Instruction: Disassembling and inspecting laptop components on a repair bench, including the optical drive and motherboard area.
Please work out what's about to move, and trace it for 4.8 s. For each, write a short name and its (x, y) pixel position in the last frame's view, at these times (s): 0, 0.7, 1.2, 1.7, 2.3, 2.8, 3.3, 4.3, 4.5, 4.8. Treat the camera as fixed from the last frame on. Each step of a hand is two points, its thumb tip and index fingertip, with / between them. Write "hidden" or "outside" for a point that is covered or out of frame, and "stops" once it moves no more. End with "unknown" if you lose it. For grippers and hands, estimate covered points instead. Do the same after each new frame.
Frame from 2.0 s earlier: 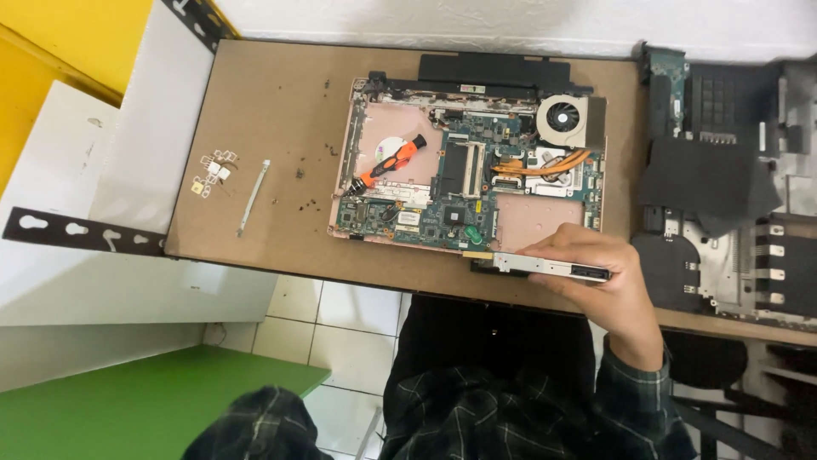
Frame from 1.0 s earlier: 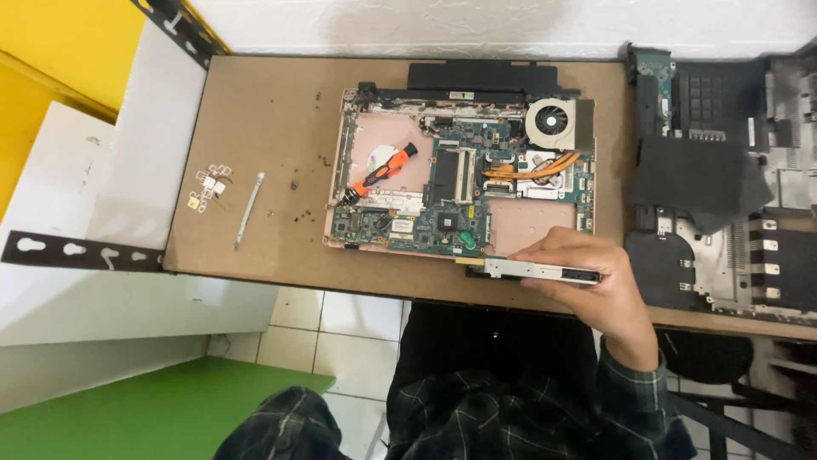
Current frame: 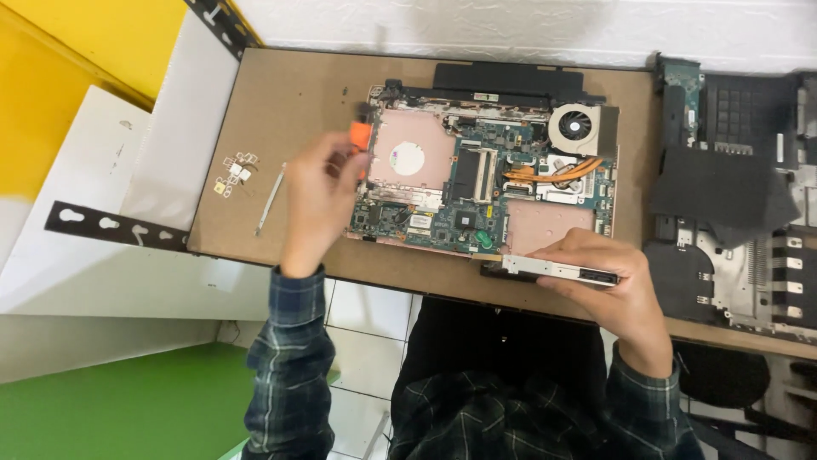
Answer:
orange and black screwdriver: (355, 146) (262, 245) (284, 251) (279, 251) (356, 234) (433, 235) stops
left hand: (366, 156)/(364, 146) (290, 238)/(265, 241) (306, 242)/(296, 239) (304, 241)/(286, 242) (378, 236)/(342, 218) (456, 244)/(425, 223) (459, 246)/(427, 229) stops
right hand: (536, 285)/(540, 260) (533, 283)/(530, 255) (534, 283)/(532, 252) (535, 282)/(532, 253) (535, 283)/(538, 260) (534, 281)/(539, 256) (535, 282)/(537, 257) (534, 282)/(535, 258) (533, 281)/(535, 254) (541, 269)/(535, 253)

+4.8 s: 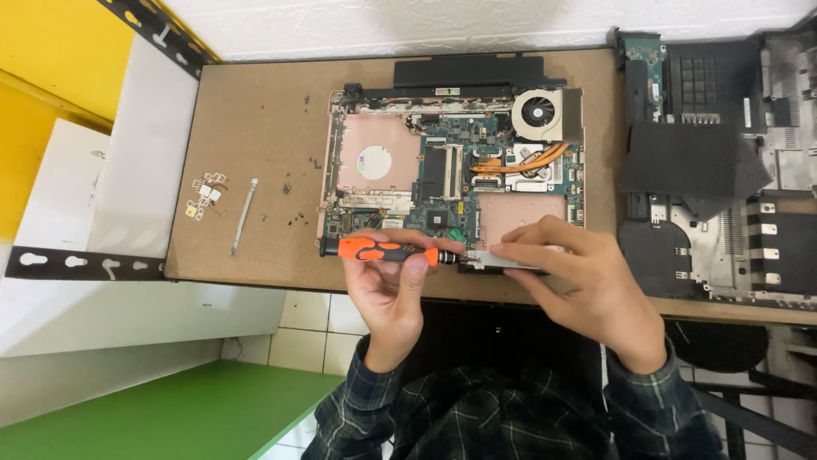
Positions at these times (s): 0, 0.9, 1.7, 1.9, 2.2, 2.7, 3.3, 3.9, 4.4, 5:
orange and black screwdriver: (392, 252) (388, 253) (387, 249) (399, 241) (405, 239) (409, 241) (408, 243) (406, 246) (411, 250) (415, 252)
left hand: (421, 256)/(388, 241) (415, 258)/(383, 241) (425, 254)/(385, 233) (441, 249)/(393, 224) (448, 250)/(401, 221) (450, 250)/(406, 224) (451, 250)/(407, 224) (449, 252)/(404, 225) (452, 256)/(408, 229) (453, 258)/(414, 233)
right hand: (507, 269)/(498, 254) (507, 266)/(493, 272) (514, 262)/(490, 269) (509, 263)/(488, 268) (506, 264)/(489, 269) (501, 265)/(489, 267) (513, 260)/(484, 270) (520, 260)/(485, 272) stops

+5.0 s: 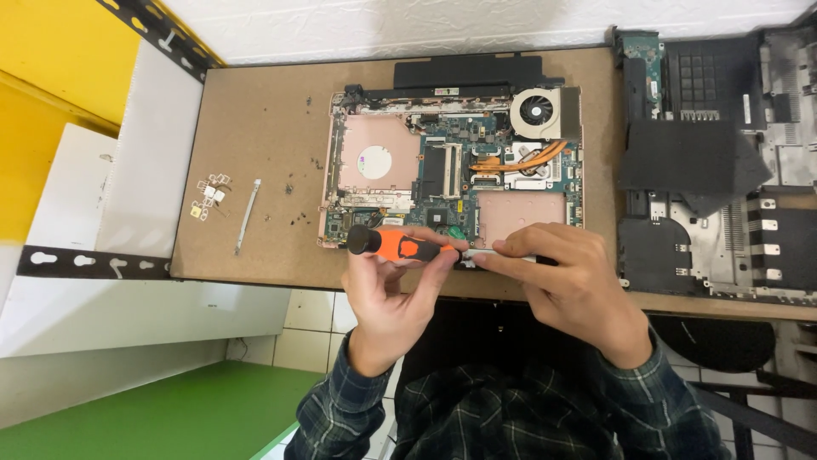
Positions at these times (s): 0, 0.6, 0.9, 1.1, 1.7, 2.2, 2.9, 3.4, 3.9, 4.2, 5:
orange and black screwdriver: (412, 248) (412, 247) (406, 252) (408, 248) (422, 253) (422, 252) (421, 242) (433, 252) (441, 240) (433, 247) (435, 253)
left hand: (450, 254)/(411, 229) (450, 252)/(407, 227) (446, 253)/(399, 224) (447, 252)/(404, 226) (457, 255)/(420, 233) (458, 256)/(423, 232) (447, 256)/(451, 235) (467, 257)/(457, 248) (463, 259)/(456, 232) (462, 260)/(467, 252) (467, 257)/(465, 252)

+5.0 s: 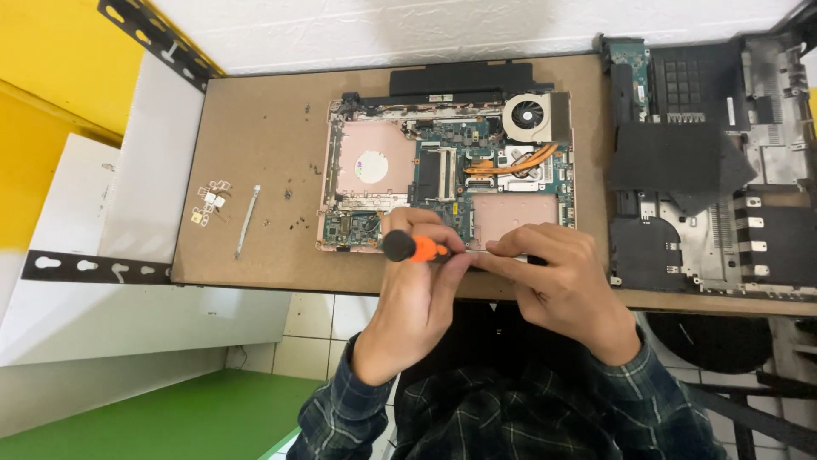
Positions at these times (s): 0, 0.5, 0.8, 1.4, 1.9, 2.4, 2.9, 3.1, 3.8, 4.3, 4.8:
orange and black screwdriver: (429, 249) (423, 255) (441, 234) (451, 253) (458, 229) (462, 236) (474, 231) (467, 235) (447, 229) (448, 231) (447, 236)
left hand: (460, 252)/(458, 248) (460, 262)/(449, 253) (468, 252)/(456, 219) (469, 250)/(475, 250) (472, 246)/(479, 227) (468, 258)/(477, 242) (476, 246)/(482, 228) (484, 260)/(473, 221) (469, 255)/(449, 205) (450, 247)/(464, 205) (458, 242)/(450, 194)
right hand: (514, 252)/(476, 257) (515, 255)/(475, 258) (516, 254)/(480, 267) (515, 249)/(489, 262) (509, 252)/(487, 264) (519, 253)/(490, 266) (509, 252)/(486, 262) (507, 254)/(485, 261) (496, 257)/(485, 261) (495, 257)/(482, 260) (515, 254)/(479, 258)

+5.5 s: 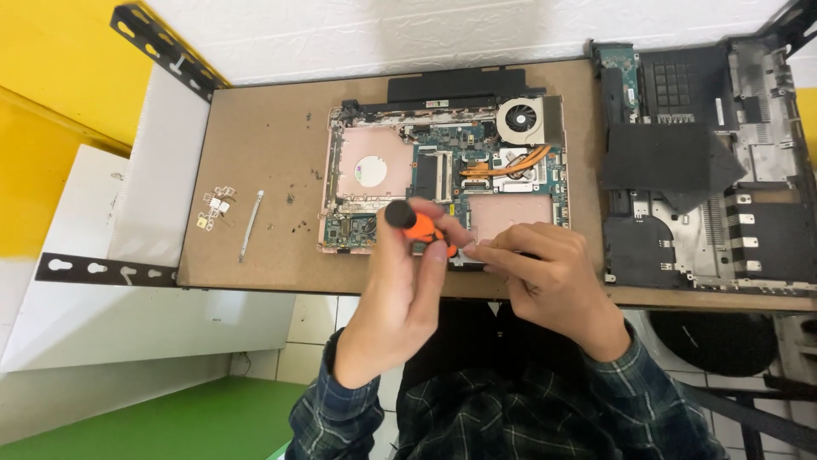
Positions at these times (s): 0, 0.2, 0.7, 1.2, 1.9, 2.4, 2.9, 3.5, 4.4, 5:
orange and black screwdriver: (426, 233) (429, 241) (428, 246) (416, 242) (430, 239) (427, 234) (431, 250) (426, 247) (425, 253) (417, 255)
left hand: (438, 241)/(441, 224) (462, 244)/(445, 237) (453, 252)/(443, 246) (444, 248)/(436, 240) (458, 240)/(454, 231) (456, 245)/(443, 238) (456, 252)/(448, 235) (448, 251)/(447, 244) (436, 252)/(449, 245) (456, 250)/(442, 244)

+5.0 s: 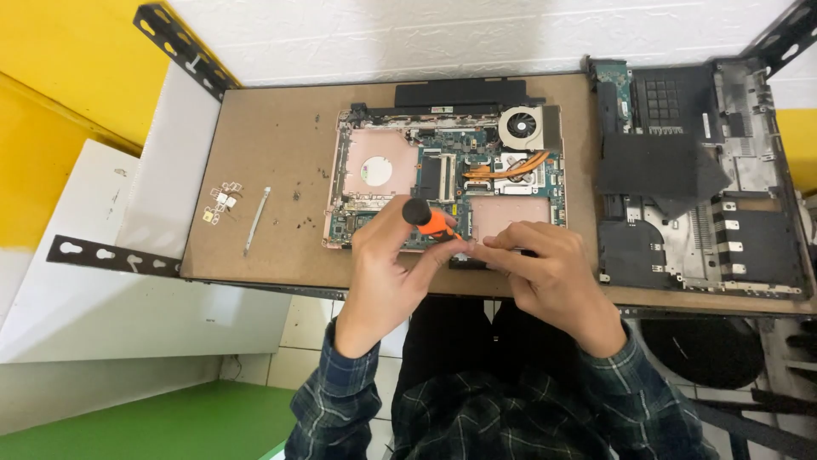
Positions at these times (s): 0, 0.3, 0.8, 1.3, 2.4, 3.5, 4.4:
orange and black screwdriver: (437, 226) (373, 213) (269, 240) stops
left hand: (464, 236)/(451, 231) (402, 221)/(395, 200) (273, 261)/(271, 244) (264, 262)/(274, 247) (265, 224)/(264, 217) (450, 246)/(457, 246) (468, 244)/(480, 239)
right hand: (515, 244)/(468, 247) (497, 247)/(472, 256) (504, 248)/(465, 258) (506, 241)/(468, 250) (493, 244)/(472, 248) (487, 246)/(482, 240) (494, 250)/(495, 244)

